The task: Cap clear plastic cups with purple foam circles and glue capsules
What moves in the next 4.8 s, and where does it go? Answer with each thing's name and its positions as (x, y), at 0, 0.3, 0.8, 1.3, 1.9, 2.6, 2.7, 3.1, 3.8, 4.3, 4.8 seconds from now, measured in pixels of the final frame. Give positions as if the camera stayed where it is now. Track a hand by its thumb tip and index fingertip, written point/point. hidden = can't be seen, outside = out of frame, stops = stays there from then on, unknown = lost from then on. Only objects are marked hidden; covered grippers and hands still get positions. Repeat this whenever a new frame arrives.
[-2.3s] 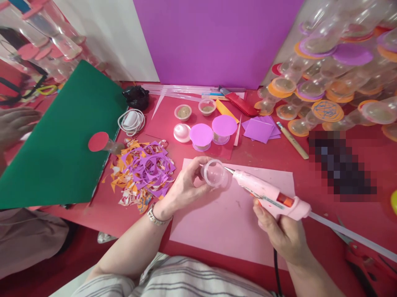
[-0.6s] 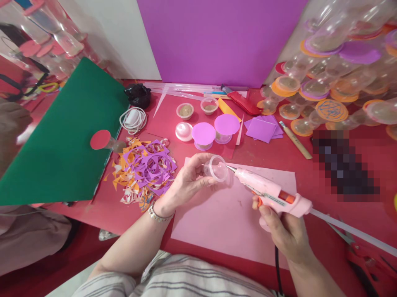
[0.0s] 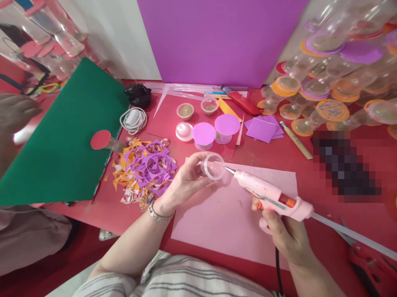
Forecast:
left hand: (219, 178)/(215, 159) (219, 177)/(214, 160) (218, 177)/(214, 158) (222, 182)/(222, 163) (218, 178)/(215, 159) (218, 177)/(212, 160) (218, 177)/(212, 160) (218, 178)/(214, 161) (221, 181)/(217, 163) (218, 177)/(215, 161) (222, 181)/(222, 164)

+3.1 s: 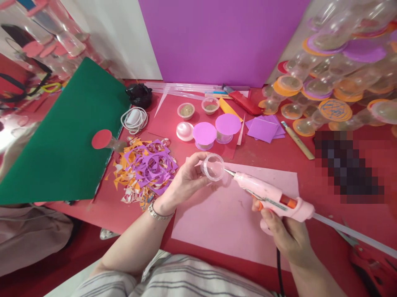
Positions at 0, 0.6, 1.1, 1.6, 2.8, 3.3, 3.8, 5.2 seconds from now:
left hand: (219, 178)/(214, 161) (221, 180)/(218, 163) (219, 177)/(216, 160) (222, 181)/(222, 164) (221, 181)/(215, 162) stops

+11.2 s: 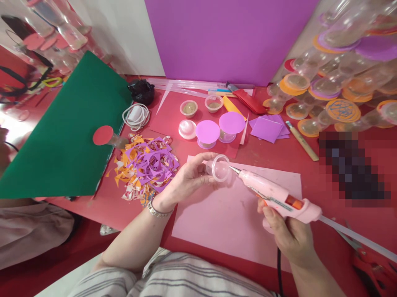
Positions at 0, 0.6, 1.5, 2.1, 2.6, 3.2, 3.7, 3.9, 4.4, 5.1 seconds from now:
clear plastic cup: (219, 168) (221, 172) (217, 168) (216, 166) (219, 169) (220, 171) (223, 176) (223, 177) (224, 177) (220, 175)
pink hot glue gun: (282, 197) (285, 199) (282, 197) (280, 198) (282, 197) (283, 197) (287, 198) (287, 198) (291, 196) (291, 194)
left hand: (222, 180)/(222, 159) (223, 183)/(224, 162) (219, 179)/(219, 160) (218, 175)/(218, 156) (219, 179)/(223, 160) (220, 182)/(225, 162) (222, 186)/(227, 168) (222, 187)/(226, 168) (222, 187)/(226, 168) (220, 189)/(223, 165)
right hand: (259, 210)/(257, 207) (260, 211)/(258, 210) (260, 210)/(258, 210) (257, 212)/(255, 209) (260, 210)/(258, 212) (261, 210)/(259, 213) (262, 210)/(260, 213) (262, 210)/(260, 215) (268, 206)/(260, 211) (277, 203)/(262, 202)

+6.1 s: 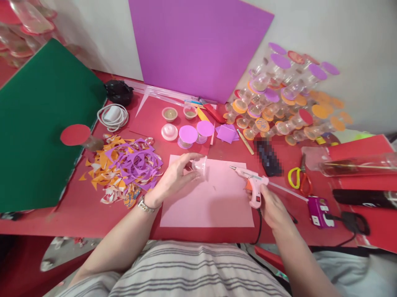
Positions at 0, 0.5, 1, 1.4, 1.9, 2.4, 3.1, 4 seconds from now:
clear plastic cup: (200, 167) (199, 166) (199, 168) (200, 168) (198, 163) (200, 162) (214, 191) (213, 190)
purple foam square: (226, 134) (226, 134) (226, 134) (226, 133) (229, 146) (209, 193) stops
left hand: (199, 173)/(202, 157) (198, 174)/(202, 158) (196, 174)/(200, 161) (197, 175)/(201, 162) (200, 172)/(199, 157) (201, 172)/(198, 152) (213, 199)/(215, 188) (211, 197)/(213, 187)
right hand: (258, 183)/(248, 186) (258, 189)/(256, 182) (225, 143)/(226, 128) (228, 141)/(227, 130) (230, 157)/(230, 140) (212, 200)/(212, 184) (239, 199)/(238, 197) (243, 197)/(241, 195)

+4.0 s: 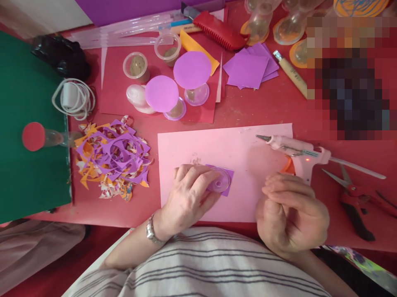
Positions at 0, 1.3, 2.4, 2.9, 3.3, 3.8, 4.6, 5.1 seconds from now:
clear plastic cup: (218, 181) (220, 180) (214, 184) (213, 183) (212, 182) (212, 181) (211, 181) (209, 180)
left hand: (218, 188)/(219, 175) (218, 186)/(219, 176) (196, 186)/(198, 192) (201, 199)/(199, 202) (202, 200)/(201, 204) (200, 199)/(199, 203) stops
right hand: (271, 198)/(265, 198) (258, 192)/(253, 193) (231, 188)/(232, 174) (216, 189)/(206, 178) (215, 188)/(205, 177) (205, 186)/(213, 171) (214, 186)/(202, 179) (208, 184)/(203, 175)

